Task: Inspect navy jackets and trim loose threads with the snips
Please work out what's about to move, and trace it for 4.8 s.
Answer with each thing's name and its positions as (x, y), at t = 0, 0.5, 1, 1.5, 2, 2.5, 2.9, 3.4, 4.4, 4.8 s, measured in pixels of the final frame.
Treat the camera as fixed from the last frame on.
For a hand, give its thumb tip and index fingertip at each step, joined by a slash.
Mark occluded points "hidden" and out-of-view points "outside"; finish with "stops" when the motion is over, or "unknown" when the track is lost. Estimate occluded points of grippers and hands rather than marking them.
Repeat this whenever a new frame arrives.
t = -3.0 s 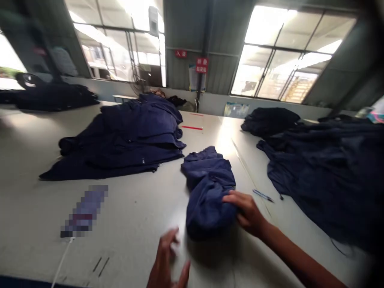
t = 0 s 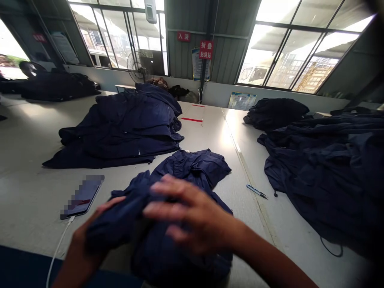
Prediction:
navy zip-up jacket: (187, 207) (185, 205) (199, 186) (201, 184) (203, 178) (218, 178) (212, 210) (210, 208) (211, 188) (208, 185)

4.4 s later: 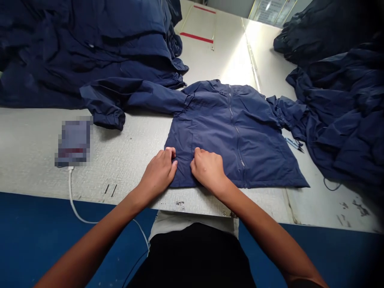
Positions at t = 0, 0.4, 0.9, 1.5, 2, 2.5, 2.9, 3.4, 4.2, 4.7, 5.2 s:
navy zip-up jacket: (231, 136) (228, 133) (227, 133) (232, 134) (232, 135) (229, 135) (229, 136) (228, 138) (220, 145) (217, 150) (218, 143)
left hand: (175, 160)/(176, 158) (174, 154)/(177, 155) (198, 152)/(192, 139) (198, 147)/(205, 151) (188, 142)/(194, 138) (196, 152)/(201, 148) (197, 152)/(202, 148) (199, 156)/(193, 142) (143, 188)/(156, 175) (170, 214)/(183, 196) (170, 191)/(169, 181)
right hand: (194, 159)/(197, 157) (197, 152)/(200, 154) (207, 156)/(207, 154) (207, 159)/(204, 153) (203, 165)/(197, 158) (217, 155)/(211, 154) (216, 151)/(212, 155) (225, 155)/(210, 152) (235, 157)/(233, 140) (180, 161)/(170, 145) (210, 136)/(202, 128)

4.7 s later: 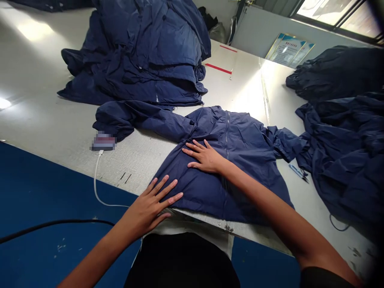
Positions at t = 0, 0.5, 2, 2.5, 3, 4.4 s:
navy zip-up jacket: (222, 162) (224, 155) (241, 157) (237, 154) (238, 159) (243, 161)
left hand: (171, 212)/(186, 196) (175, 189)/(175, 181) (270, 179)/(254, 167) (259, 175)/(249, 169) (260, 182)/(249, 162) (259, 184)/(253, 171)
right hand: (188, 166)/(182, 150) (218, 147)/(212, 140) (270, 195)/(263, 191) (262, 182)/(262, 181) (270, 180)/(265, 174) (268, 188)/(259, 182)

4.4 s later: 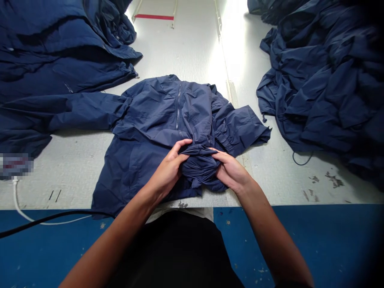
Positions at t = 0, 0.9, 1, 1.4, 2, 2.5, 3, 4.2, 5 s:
navy zip-up jacket: (174, 134) (176, 137) (178, 136) (173, 136) (169, 148) (168, 148) (168, 149) (174, 106) (172, 106)
left hand: (193, 156)/(193, 141) (195, 139)/(197, 123) (193, 158)/(199, 135) (171, 188)/(181, 183) (199, 170)/(202, 154) (201, 186)/(200, 151) (166, 177)/(165, 151) (150, 130)/(153, 120) (127, 138)/(133, 130)
right hand: (209, 155)/(202, 151) (227, 198)/(220, 189) (232, 193)/(233, 178) (238, 185)/(233, 177) (218, 187)/(217, 167) (221, 183)/(219, 170) (220, 173)/(216, 156) (217, 89)/(219, 81) (200, 131)/(204, 139)

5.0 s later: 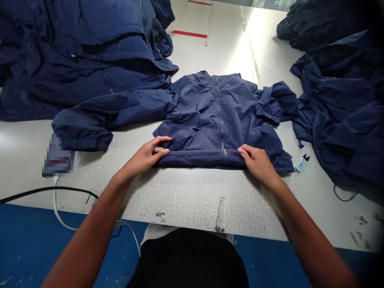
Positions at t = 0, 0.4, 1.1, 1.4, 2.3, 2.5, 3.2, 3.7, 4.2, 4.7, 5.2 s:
navy zip-up jacket: (216, 122) (216, 119) (214, 128) (215, 129) (217, 129) (218, 130) (225, 131) (224, 130) (226, 132) (222, 130) (217, 130)
left hand: (170, 149)/(172, 140) (167, 156)/(169, 141) (154, 165)/(151, 175) (152, 162)/(158, 168) (207, 164)/(207, 164) (206, 162)/(205, 164) (193, 152)/(190, 153) (212, 182)/(206, 183) (213, 177)/(216, 165) (205, 184)/(205, 164) (155, 173)/(149, 166)
right hand: (240, 149)/(242, 157) (237, 152)/(241, 158) (235, 157)/(251, 166) (234, 158)/(247, 168) (271, 174)/(268, 169) (282, 176)/(278, 170) (289, 180)/(294, 192) (268, 201)/(255, 192) (277, 195)/(271, 180) (238, 186)/(231, 181) (218, 179)/(218, 165)

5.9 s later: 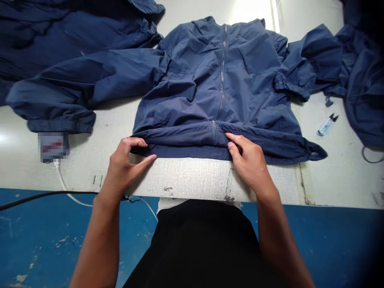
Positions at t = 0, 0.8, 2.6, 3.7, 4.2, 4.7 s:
navy zip-up jacket: (220, 92) (221, 97) (222, 129) (217, 124) (220, 129) (225, 145)
left hand: (151, 154)/(145, 147) (128, 146)/(134, 140) (127, 157)/(130, 154) unknown
right hand: (231, 144)/(223, 133) (306, 158)/(309, 152) (315, 185)/(305, 182) (339, 173)/(316, 166) (345, 189)/(326, 185) (283, 150)/(272, 148)

